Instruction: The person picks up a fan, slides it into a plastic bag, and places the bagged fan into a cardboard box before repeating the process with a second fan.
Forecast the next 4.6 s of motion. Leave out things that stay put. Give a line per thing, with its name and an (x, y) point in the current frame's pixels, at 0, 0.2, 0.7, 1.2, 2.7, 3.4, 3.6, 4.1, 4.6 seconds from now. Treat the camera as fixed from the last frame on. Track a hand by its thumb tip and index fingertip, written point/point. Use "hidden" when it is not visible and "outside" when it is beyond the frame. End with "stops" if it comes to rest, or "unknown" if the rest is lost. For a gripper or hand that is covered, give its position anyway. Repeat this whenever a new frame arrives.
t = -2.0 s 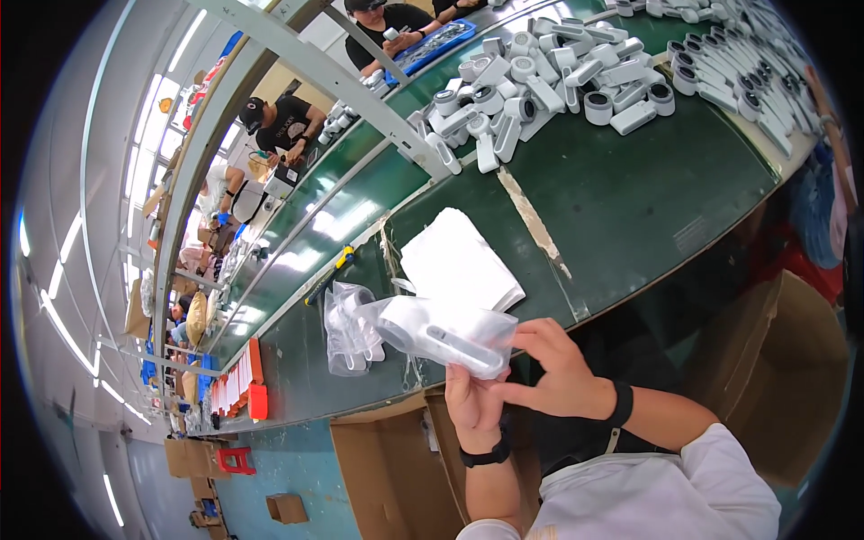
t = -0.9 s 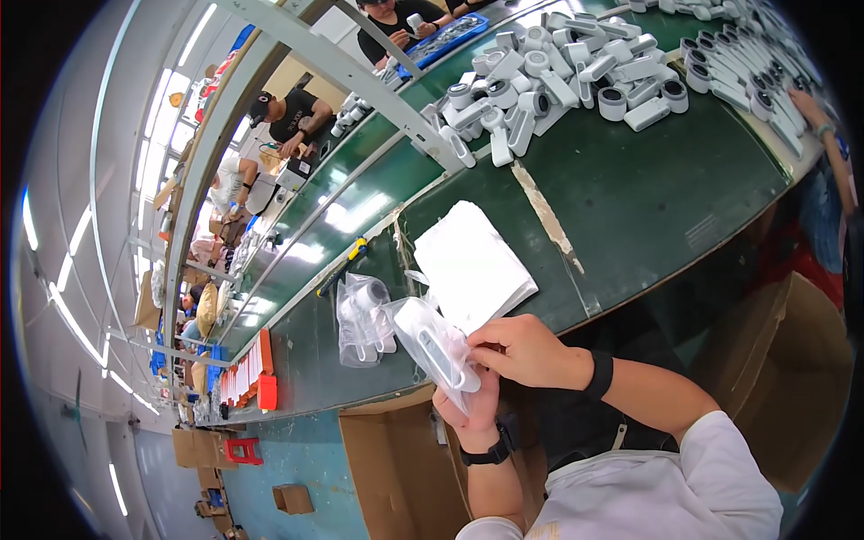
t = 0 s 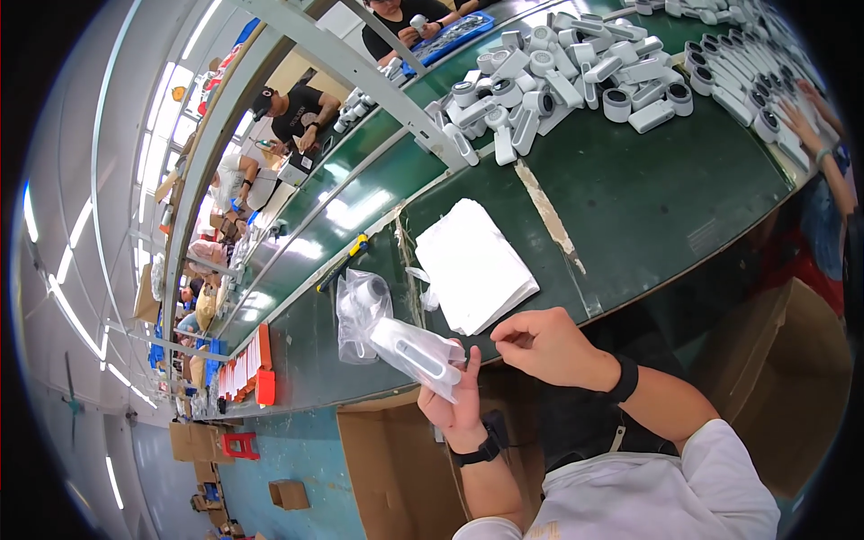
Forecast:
white handheld fan in plastic bag: (416, 355) (418, 354) (424, 351) (322, 378) (353, 321) stops
left hand: (425, 372)/(423, 343) (429, 373)/(429, 346) (434, 369)/(436, 337) (324, 389)/(326, 380) (348, 358)/(342, 352) (386, 348)/(385, 342) (394, 345)/(395, 341) stops
right hand: (500, 345)/(496, 332) (476, 366)/(472, 345) (473, 353)/(466, 345) (546, 301)/(546, 297) (562, 297)/(566, 294) (569, 286)/(568, 282) (633, 199)/(638, 170) (638, 115)/(648, 115) (670, 129)/(681, 122)

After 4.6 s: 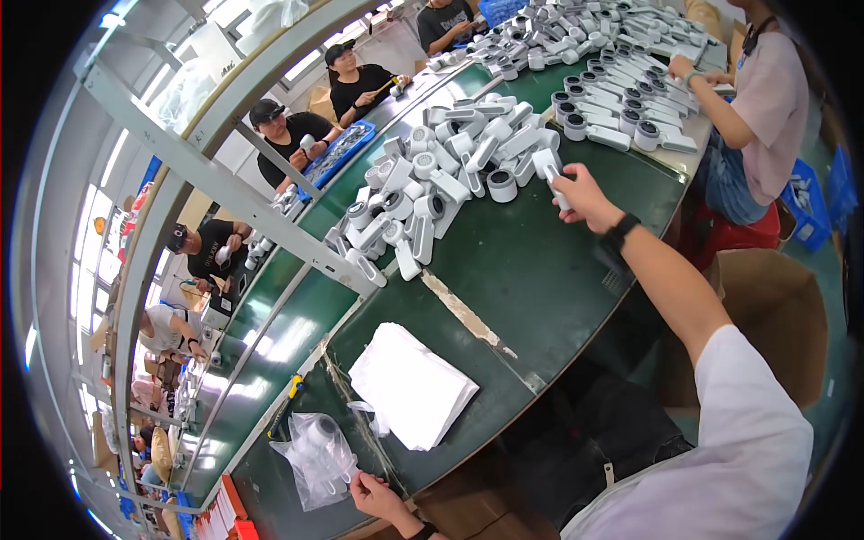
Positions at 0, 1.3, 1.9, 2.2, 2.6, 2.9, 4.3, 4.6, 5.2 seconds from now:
white handheld fan: (553, 178) (586, 224) (583, 228) (585, 226) (586, 226) (585, 228) hidden (581, 226) (580, 227)
left hand: (359, 473)/(363, 470) (506, 265)/(502, 267) (517, 277)/(513, 273) (523, 278)/(521, 274) (537, 306)/(539, 302) (556, 475)/(559, 470) (420, 341)/(421, 338) (422, 341)/(426, 346) (422, 330)/(421, 322)
right hand: (555, 188)/(564, 175) (587, 244)/(581, 246) (579, 250)/(574, 252) (583, 248)/(580, 254) stops

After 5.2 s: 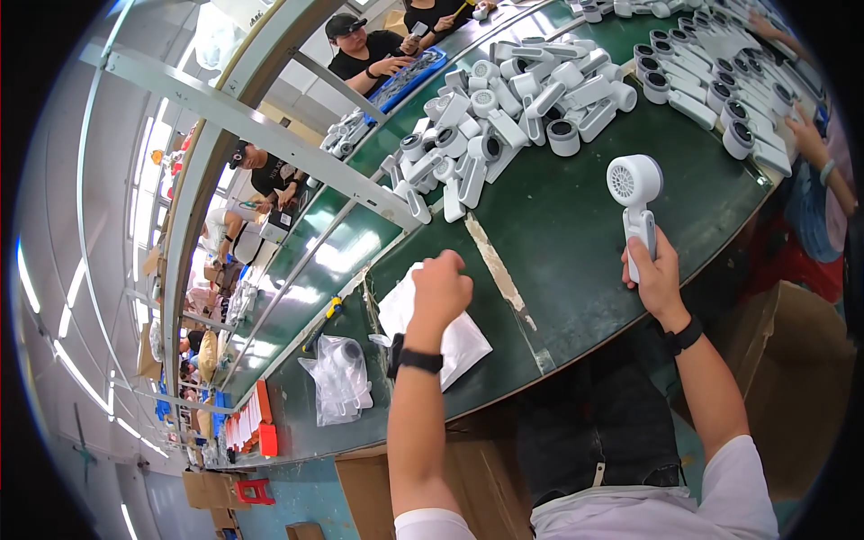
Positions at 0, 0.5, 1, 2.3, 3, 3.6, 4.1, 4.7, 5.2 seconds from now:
white handheld fan: (639, 211) (640, 210) (643, 209) (549, 305) (538, 300) (574, 376) (542, 395) (530, 346) (507, 353)
clear plastic bag: hidden hidden (434, 324) (482, 359) (485, 351) (492, 352) (508, 321) (499, 326) (507, 352)
left hand: (456, 277)/(456, 268) (485, 458)/(495, 441) (461, 354)/(450, 357) (482, 369)/(489, 361) (471, 377)/(473, 368) (459, 361)/(460, 353) (490, 359)/(494, 352) (527, 367)/(521, 362) (491, 387)/(487, 365)

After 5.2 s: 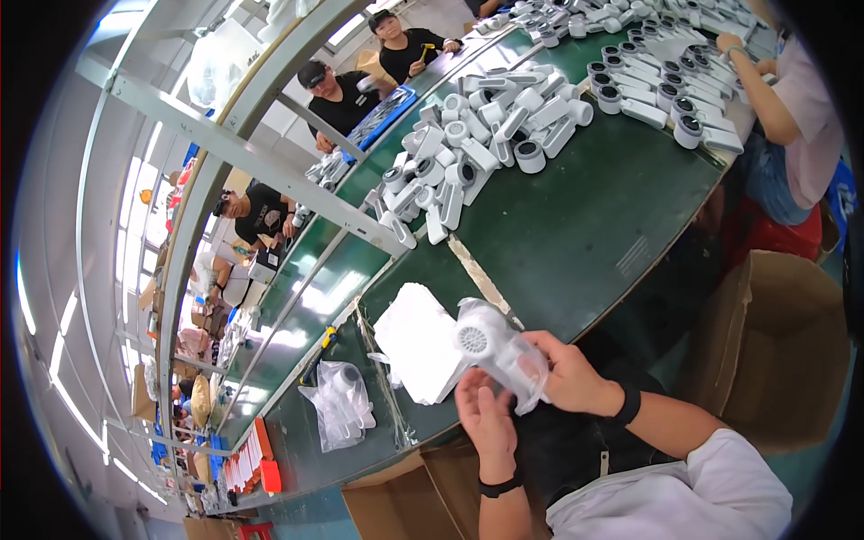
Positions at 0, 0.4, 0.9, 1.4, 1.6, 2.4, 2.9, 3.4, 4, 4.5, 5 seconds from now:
bunch of bagged white fans: (343, 404) (343, 404) (343, 404) (343, 404) (343, 404) (343, 404) (343, 404) (340, 398) (342, 396) (336, 405) outside
white handheld fan: (499, 354) (459, 385) (425, 388) (429, 389) (423, 388) (314, 447) (326, 408) hidden hidden hidden hidden
clear plastic bag: (499, 354) (469, 382) (441, 380) (439, 386) (432, 387) (315, 448) (327, 409) hidden hidden hidden hidden
left hand: (489, 386)/(483, 367) (474, 405)/(478, 376) (446, 401)/(435, 377) (458, 402)/(446, 380) (445, 406)/(437, 383) (323, 454)/(317, 459) (316, 419)/(306, 419) (361, 407)/(335, 412) (365, 404)/(342, 410) (361, 407)/(346, 408) outside
right hand: (520, 366)/(520, 342) (517, 367)/(513, 356) (530, 396)/(531, 374) (494, 417)/(497, 409) (494, 418)/(499, 411) (530, 335)/(530, 330) (530, 333)/(531, 331) (530, 333)/(533, 331) (533, 330)/(536, 329) (556, 288)/(559, 286) (571, 269)/(575, 266)

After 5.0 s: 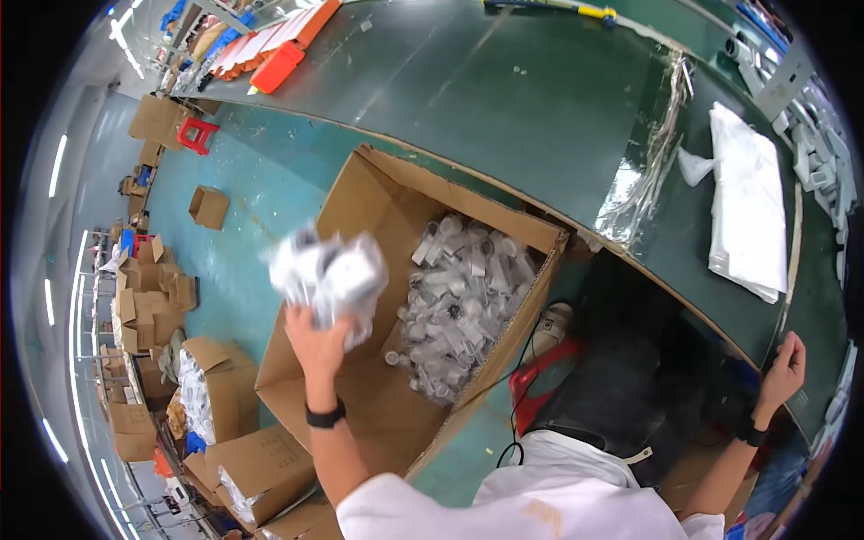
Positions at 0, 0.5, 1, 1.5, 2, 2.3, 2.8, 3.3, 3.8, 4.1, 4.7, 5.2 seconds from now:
bunch of bagged white fans: (327, 277) (423, 383) (433, 390) (439, 379) hidden hidden hidden hidden hidden hidden hidden hidden
white handheld fan: (803, 157) (803, 157) (803, 157) (803, 157) (803, 157) (803, 157) (794, 151) (804, 200) (834, 292) (809, 311) (797, 297) (797, 298)
white handheld fan: (819, 185) (819, 185) (819, 185) (819, 185) (819, 185) (819, 185) (818, 181) (825, 218) (841, 258) stops
left hand: (351, 318)/(323, 299) (433, 398)/(419, 404) (449, 409)/(431, 405) (372, 322)/(375, 319) (655, 172)/(650, 162) (638, 169)/(635, 165) (653, 183)/(650, 186) (652, 179)/(648, 182) (733, 249)/(737, 233) (729, 257)/(729, 248) (733, 230)/(733, 220) (740, 227)/(736, 213)
right hand: (790, 337)/(787, 334) (800, 338)/(798, 337) (798, 328)/(797, 328) (782, 328)/(778, 331) (772, 354)/(771, 347) (819, 342)/(828, 321) (775, 157)/(796, 164) (794, 232)/(804, 239) (816, 331)/(812, 299) (790, 323)/(782, 322) (774, 320)/(765, 317) (774, 320)/(767, 316)

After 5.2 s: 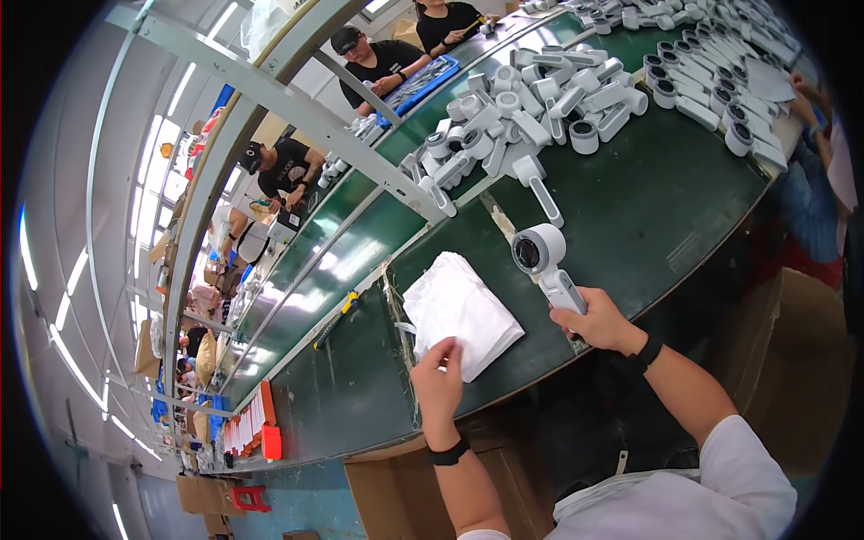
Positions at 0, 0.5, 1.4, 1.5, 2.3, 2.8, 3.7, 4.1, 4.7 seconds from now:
white handheld fan: (551, 274) (549, 278) (553, 289) (548, 294) (511, 322) (514, 293) (567, 314) (589, 415) (583, 369)
clear plastic bag: (460, 316) (462, 317) (485, 343) (487, 341) (504, 340) (508, 354) (528, 345) (567, 330) (557, 326)
left hand: (451, 346)/(446, 340) (425, 341)/(426, 335) (478, 357)/(478, 352) (484, 357)/(483, 351) (479, 352)/(477, 352) (471, 348)/(472, 342) (490, 351)/(486, 340) (524, 338)/(522, 332) (525, 359)/(522, 353)
right hand: (553, 314)/(556, 313) (556, 320)/(560, 315) (547, 342)/(546, 323) (540, 353)/(539, 327) (529, 354)/(534, 325) (535, 338)/(538, 319) (570, 356)/(572, 312) (611, 428)/(592, 369) (601, 388)/(584, 346)

